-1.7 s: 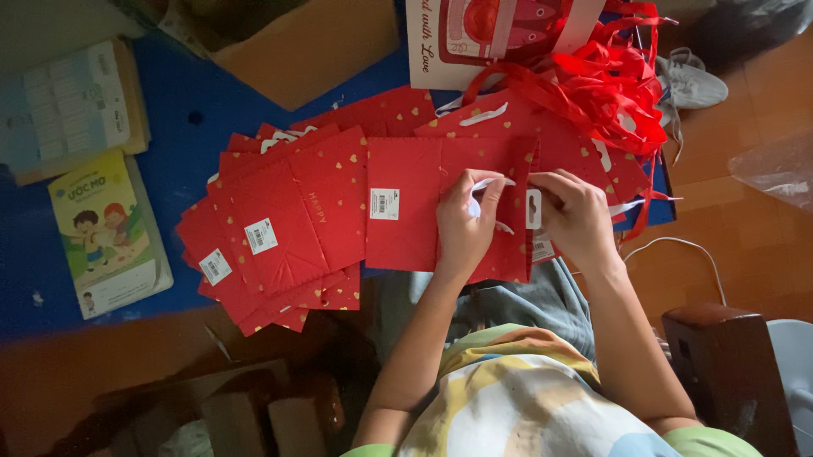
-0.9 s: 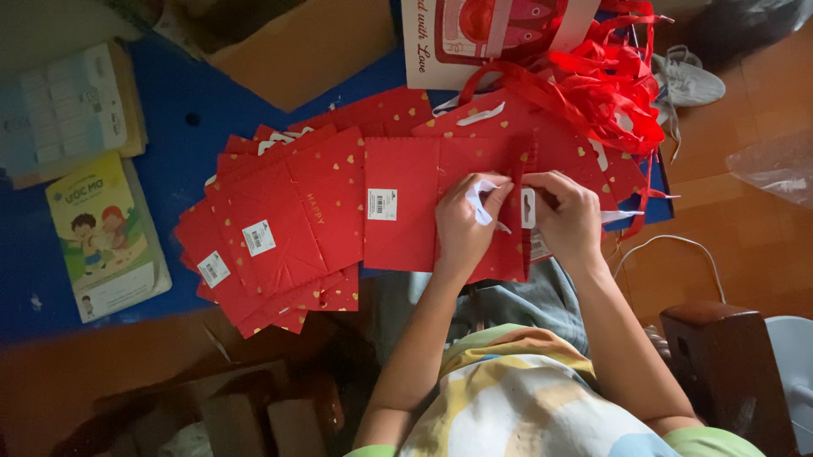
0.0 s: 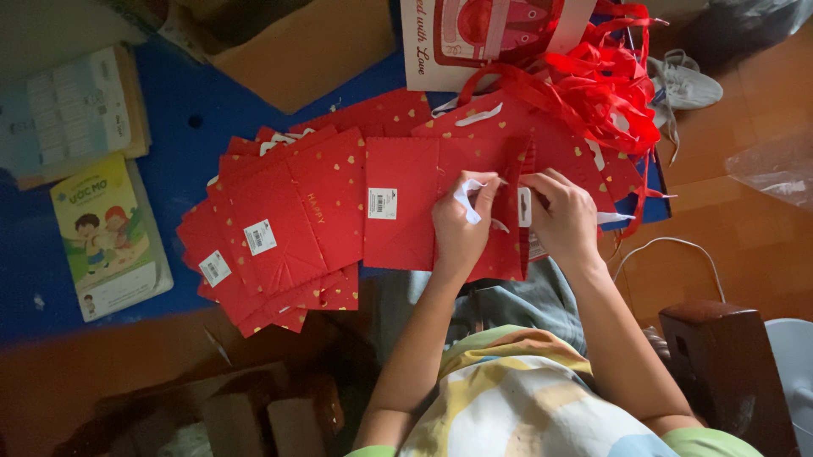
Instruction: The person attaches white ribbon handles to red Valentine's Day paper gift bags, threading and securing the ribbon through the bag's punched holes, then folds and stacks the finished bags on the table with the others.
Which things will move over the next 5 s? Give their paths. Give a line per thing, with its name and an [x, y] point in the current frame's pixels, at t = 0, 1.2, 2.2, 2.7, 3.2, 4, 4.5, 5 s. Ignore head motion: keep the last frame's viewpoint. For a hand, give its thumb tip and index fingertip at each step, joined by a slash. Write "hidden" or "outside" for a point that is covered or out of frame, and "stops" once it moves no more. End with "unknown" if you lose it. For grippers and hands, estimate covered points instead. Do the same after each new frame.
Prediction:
white ribbon handle: [467, 199] [399, 191] [417, 194] [423, 198] [427, 200] [428, 201] [488, 216] [516, 216]
left hand: [496, 181]/[491, 178] [509, 220]/[498, 212] [512, 218]/[497, 214] [509, 219]/[495, 217] stops
right hand: [528, 193]/[523, 179] [541, 202]/[533, 178] [537, 215]/[539, 201] [531, 213]/[535, 206] [522, 219]/[528, 207] [524, 222]/[526, 203] [525, 222]/[527, 200] [538, 213]/[540, 203]

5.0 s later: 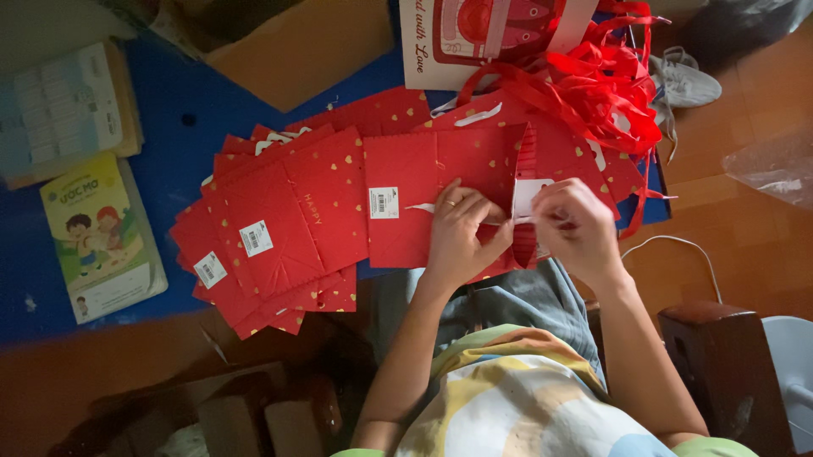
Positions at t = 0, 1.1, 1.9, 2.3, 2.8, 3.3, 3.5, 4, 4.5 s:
white ribbon handle: [518, 221] [518, 221] [522, 223] [522, 221] [522, 223] [532, 243] [536, 251] [546, 271] [543, 270]
right hand: [540, 218]/[542, 208] [535, 219]/[539, 209] [522, 230]/[524, 215] [527, 228]/[530, 210] [525, 229]/[526, 209] [527, 227]/[527, 214] stops

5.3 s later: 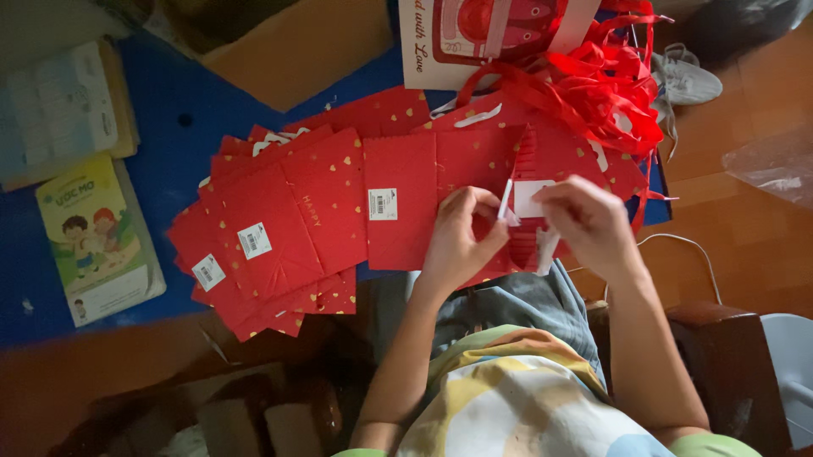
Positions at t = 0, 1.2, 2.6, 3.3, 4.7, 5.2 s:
red Valentine's gift bag: [446, 201] [448, 202] [459, 182] [455, 189] stops
white ribbon handle: [546, 248] [526, 96] stops
white ribbon handle: hidden hidden [535, 221] [474, 186] [475, 185] [545, 181]
left hand: [504, 223]/[496, 208] [492, 220]/[482, 197] [540, 240]/[520, 226] [519, 217]/[508, 208] [543, 263]/[521, 196] [504, 222]/[503, 203]
right hand: [546, 209]/[539, 202] [571, 184]/[561, 147] [546, 211]/[533, 202] [537, 226]/[531, 192] [533, 211]/[540, 192] [608, 191]/[608, 181]

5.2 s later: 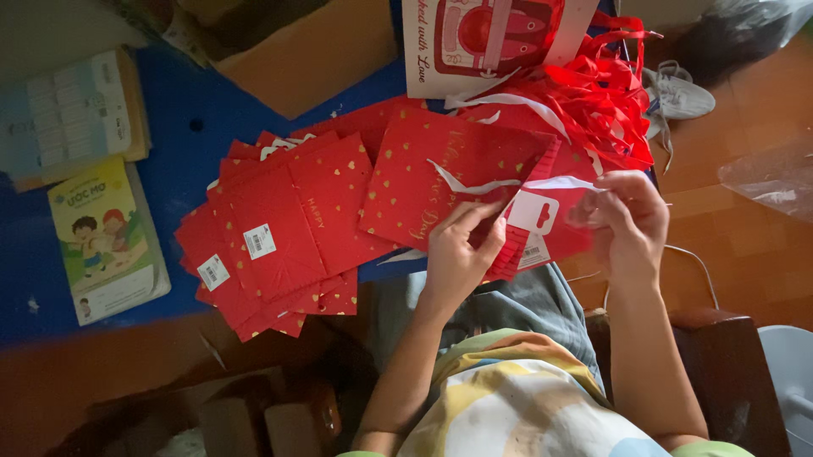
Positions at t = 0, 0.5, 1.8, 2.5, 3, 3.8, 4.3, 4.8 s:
red Valentine's gift bag: [457, 190] [460, 189] [437, 206] stops
white ribbon handle: [540, 184] [494, 180] [434, 199] [481, 196] [436, 198] [437, 198] [466, 190] [473, 189]
left hand: [500, 223]/[499, 205] [526, 235]/[515, 203] [495, 196]/[490, 191] [479, 188]/[476, 188] [499, 197]/[493, 194] [500, 197]/[492, 193] [508, 197]/[505, 179] [489, 189]/[482, 188]
right hand: [600, 193]/[600, 183] [541, 216]/[538, 180] [533, 213]/[526, 194] [528, 213]/[524, 193] [537, 217]/[526, 197] [526, 219]/[525, 198] [530, 216]/[526, 194] [531, 213]/[524, 193]

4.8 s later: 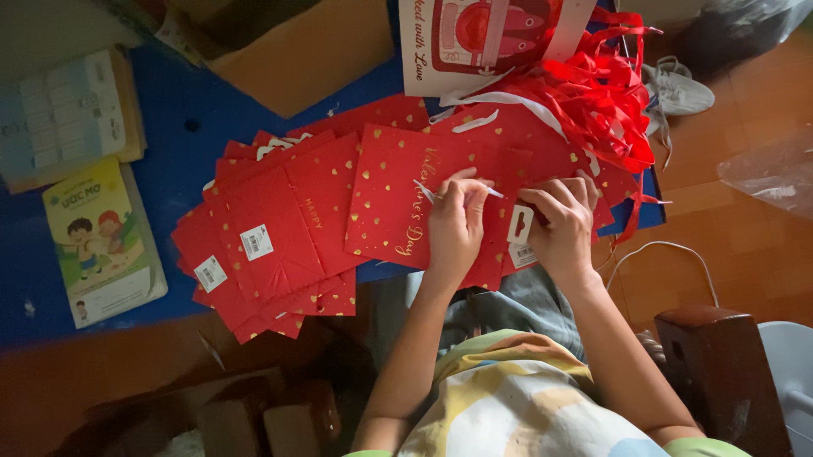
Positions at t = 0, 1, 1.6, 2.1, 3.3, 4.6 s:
white ribbon handle: [516, 99] [516, 99] [499, 111] [538, 100] [447, 105] [312, 103]
white ribbon handle: [470, 189] [467, 184] [465, 169] [447, 203] [431, 97] [324, 96]
left hand: [487, 189]/[479, 188] [490, 182]/[490, 177] [507, 152]/[506, 134] [540, 167]/[544, 138] [327, 108]/[336, 101] [429, 183]/[425, 152]
right hand: [528, 213]/[522, 193] [546, 180]/[544, 170] [541, 121]/[536, 114] [568, 126]/[561, 128] [544, 100]/[527, 81] [489, 165]/[485, 138]

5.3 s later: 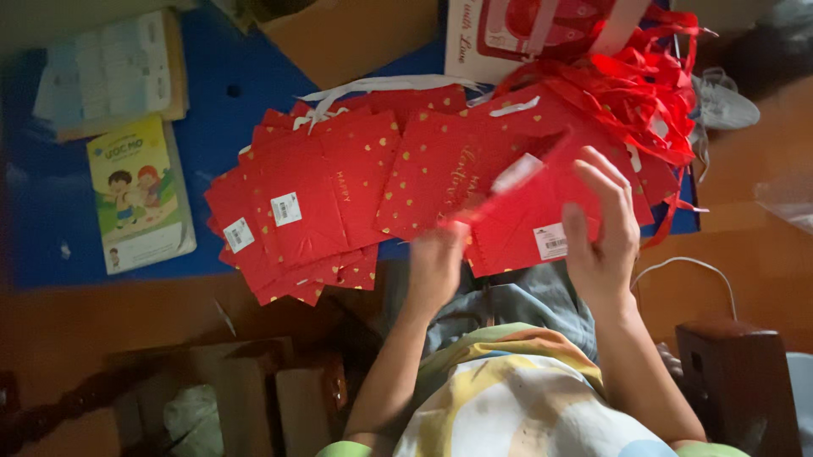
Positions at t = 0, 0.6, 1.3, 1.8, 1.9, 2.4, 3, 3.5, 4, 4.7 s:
red Valentine's gift bag: [502, 190] [324, 170] [314, 191] [315, 187] [317, 187] [319, 193] [319, 210] [311, 210] [302, 199] [298, 197]
stack of red gift bags: [301, 203] [301, 203] [301, 203] [301, 203] [301, 203] [302, 206] [305, 218] [296, 230] [288, 222] [279, 209]
left hand: [465, 225]/[472, 212] [401, 235]/[400, 200] [400, 235]/[353, 183] [381, 229]/[352, 198] [394, 235]/[361, 199] [400, 243]/[368, 208] [389, 259]/[371, 226] [394, 248]/[361, 208] [386, 226]/[345, 186] [400, 222]/[360, 175]
right hand: [564, 206]/[575, 165] [413, 196]/[405, 176] [364, 190]/[382, 127] [369, 188]/[391, 117] [363, 191]/[394, 113] [301, 157]/[296, 95] [335, 159]/[314, 131] [267, 186]/[250, 154] [260, 174]/[265, 115] [304, 141]/[296, 118]

